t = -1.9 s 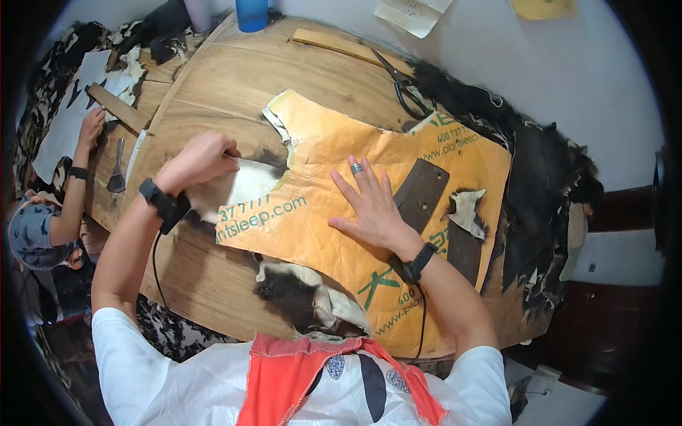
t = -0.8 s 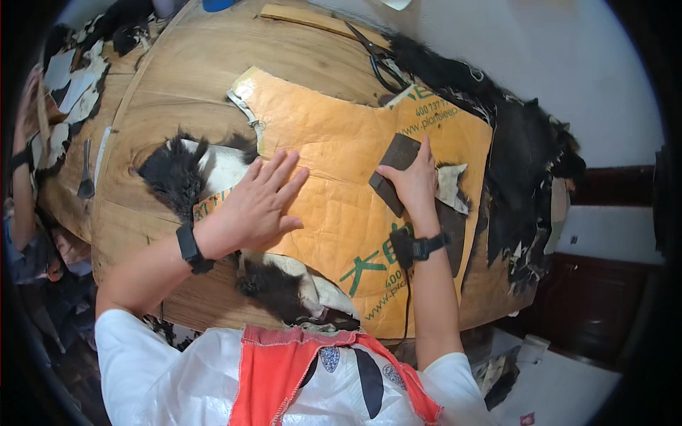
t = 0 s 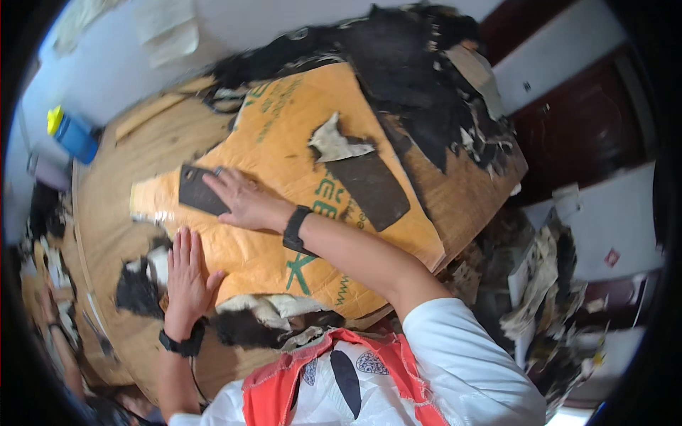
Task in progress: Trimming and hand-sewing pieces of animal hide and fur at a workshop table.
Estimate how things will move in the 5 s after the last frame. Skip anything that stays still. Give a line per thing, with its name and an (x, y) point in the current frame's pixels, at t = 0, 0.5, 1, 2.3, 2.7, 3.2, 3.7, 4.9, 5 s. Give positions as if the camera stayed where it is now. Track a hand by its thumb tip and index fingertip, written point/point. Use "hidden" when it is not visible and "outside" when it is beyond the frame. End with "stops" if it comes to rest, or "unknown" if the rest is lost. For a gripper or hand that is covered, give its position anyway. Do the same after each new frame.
orange and white vest pattern sheet: (288, 192) (288, 192) (288, 192) (271, 166) (302, 201) (277, 149) stops
plain dark metal weight: (370, 187) (372, 183) (370, 187) hidden (357, 162) hidden hidden hidden hidden
large cream hide with black fur: (264, 313) (264, 313) (264, 313) (264, 313) (264, 313) (264, 313) (290, 247) (306, 247) (307, 246)
fan-shaped metal knife: hidden hidden hidden (415, 119) (400, 195) (376, 127) (439, 221) (429, 223) (433, 224)
left hand: (221, 275)/(192, 233) (236, 308)/(228, 264) (224, 305)/(225, 272) (189, 154)/(182, 146) (279, 249)/(271, 219) (322, 131)/(275, 135) (390, 268)/(388, 231) (418, 252)/(417, 244) (415, 251)/(414, 243)
right hand: (221, 222)/(209, 177) (333, 207)/(354, 171) (382, 237)/(382, 203) (424, 130)/(419, 113) (401, 202)/(385, 179) (376, 143)/(375, 143) (441, 239)/(433, 245) (415, 236)/(408, 236) (418, 235)/(412, 235)

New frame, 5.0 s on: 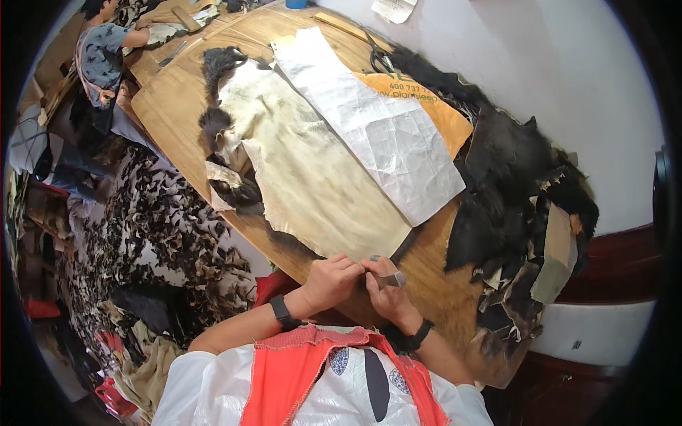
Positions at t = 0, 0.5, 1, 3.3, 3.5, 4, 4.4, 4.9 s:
large cream hide with black fur: (311, 170) (306, 178) (277, 156) (247, 92) (251, 94) (259, 137) (254, 128) (269, 154)
fan-shaped metal knife: (389, 280) (383, 259) (340, 160) (257, 44) (263, 36) (374, 108) (376, 125) (376, 125)
left hand: (352, 279)/(359, 272) (349, 280)/(353, 277) (310, 262)/(314, 256) (245, 116)/(255, 99) (250, 120)/(265, 103) (219, 80)/(211, 59) (231, 85)/(229, 65) (226, 79)/(228, 60)
right hand: (370, 272)/(366, 260) (360, 256)/(359, 246) (322, 169)/(321, 162) (251, 59)/(250, 57) (255, 51)/(253, 52) (365, 113)/(377, 106) (285, 163)/(292, 159) (362, 250)/(367, 253)

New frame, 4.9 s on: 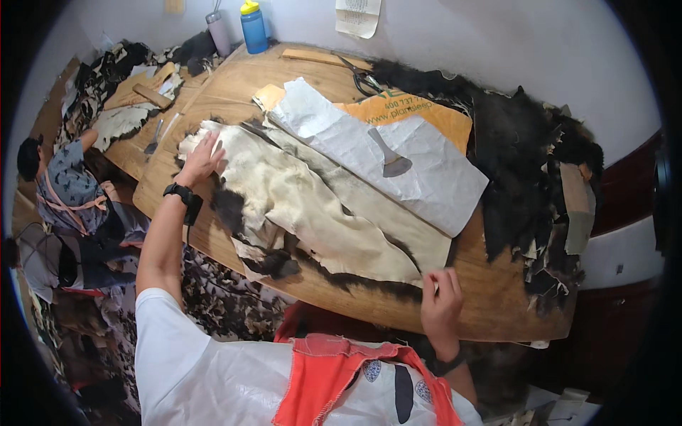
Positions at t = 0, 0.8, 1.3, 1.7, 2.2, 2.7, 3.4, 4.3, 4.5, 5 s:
large cream hide with black fur: (298, 213) (319, 246) (308, 238) (327, 244) (305, 259) (310, 254) (326, 258) (314, 258) (314, 248) (326, 252)
left hand: (225, 150)/(219, 130) (260, 145)/(253, 148) (262, 139)/(258, 142) (270, 133)/(267, 138) (274, 170)/(284, 143) (265, 174)/(280, 147) (295, 224)/(312, 186) (316, 182)/(311, 176) (301, 155)/(295, 142) (289, 196)/(299, 163)
right hand: (422, 279)/(427, 280) (421, 291)/(433, 285) (284, 179)/(302, 159) (256, 233)/(248, 204) (282, 164)/(299, 148) (408, 300)/(413, 309) (435, 324)/(441, 317) (313, 235)/(325, 196) (315, 236)/(328, 199) (365, 178)/(378, 158)

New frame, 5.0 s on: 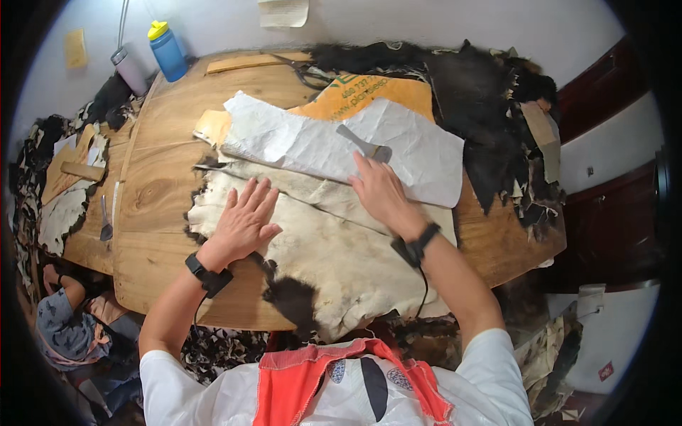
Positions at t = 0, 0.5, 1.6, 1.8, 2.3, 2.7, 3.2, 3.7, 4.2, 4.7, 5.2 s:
orange and white vest pattern sheet: (346, 141) (346, 141) (333, 176) (329, 187) (329, 187) (329, 187) (349, 206) (358, 139) stops
large cream hide with black fur: (320, 256) (320, 256) (320, 256) (325, 263) (324, 270) (295, 274) (345, 261) stops
fan-shaped metal knife: (367, 147) (360, 119) (419, 265) (501, 230) (461, 268) (447, 253) (419, 300) (446, 113) (362, 149) (389, 160) (389, 160)
left hand: (278, 229)/(274, 190) (288, 237)/(275, 198) (244, 213)/(226, 201) (216, 181)/(209, 183) (220, 175)/(216, 179) (196, 165)/(197, 165) (223, 232)/(234, 207) (283, 250)/(284, 212) (256, 228)/(252, 192) (274, 241)/(275, 219) (414, 320)/(406, 306)
right hand: (350, 183)/(355, 157) (369, 126)/(364, 119) (425, 281)/(427, 275) (492, 242)/(497, 242) (450, 273)/(455, 266) (443, 261)/(451, 252) (429, 301)/(425, 287) (440, 122)/(446, 118) (350, 168)/(355, 153) (529, 292)/(528, 294) (544, 263)/(543, 263)

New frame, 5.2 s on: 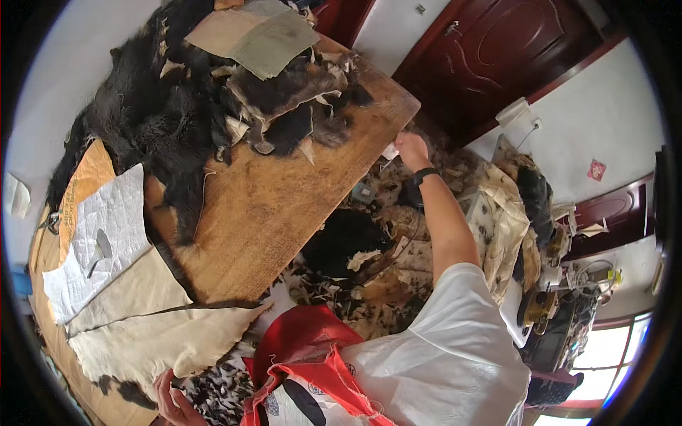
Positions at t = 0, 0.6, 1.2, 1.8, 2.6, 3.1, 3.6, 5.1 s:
large cream hide with black fur: (155, 343) (155, 343) (155, 343) (155, 343) (155, 343) (155, 343) (149, 326) (152, 346)
needle with white thread: hidden (382, 189) (404, 150) (274, 363) (301, 191) (149, 268) (85, 327) (85, 329)
left hand: (172, 386)/(168, 372) (234, 373)/(234, 363) (259, 380)/(258, 371) (263, 391)/(271, 389) outside (128, 408)/(125, 404) (92, 335)/(86, 324) (85, 339)/(79, 332)
right hand: (401, 143)/(401, 144) (388, 180)/(391, 169) (400, 149)/(400, 151) (289, 313)/(282, 309) (304, 185)/(301, 182) (150, 272)/(155, 269) (85, 327)/(87, 326) (89, 334)/(83, 323)

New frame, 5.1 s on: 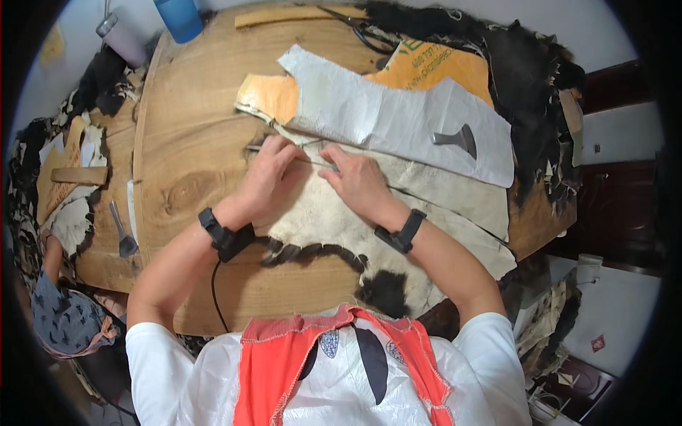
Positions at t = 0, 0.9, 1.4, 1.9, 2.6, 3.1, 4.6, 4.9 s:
large cream hide with black fur: (357, 234) (358, 218) (357, 222) (358, 220) (385, 226) (371, 227) (382, 225) (401, 225)
needle with white thread: (320, 164) (313, 150) (311, 159) (301, 158) (493, 237) (307, 159) (306, 268) (316, 189)
left hand: (299, 172)/(303, 158) (306, 162)/(304, 158) (306, 162)/(303, 158) (304, 160)/(301, 158) (306, 160)/(305, 154) (303, 160)/(303, 155) (297, 153)/(289, 152) (301, 176)/(301, 166)
right hand: (321, 174)/(326, 156) (320, 145)/(322, 143) (316, 156)/(319, 140) (316, 162)/(314, 157) (504, 233)/(509, 234) (303, 176)/(312, 173) (311, 316)/(321, 308) (327, 212)/(333, 216)

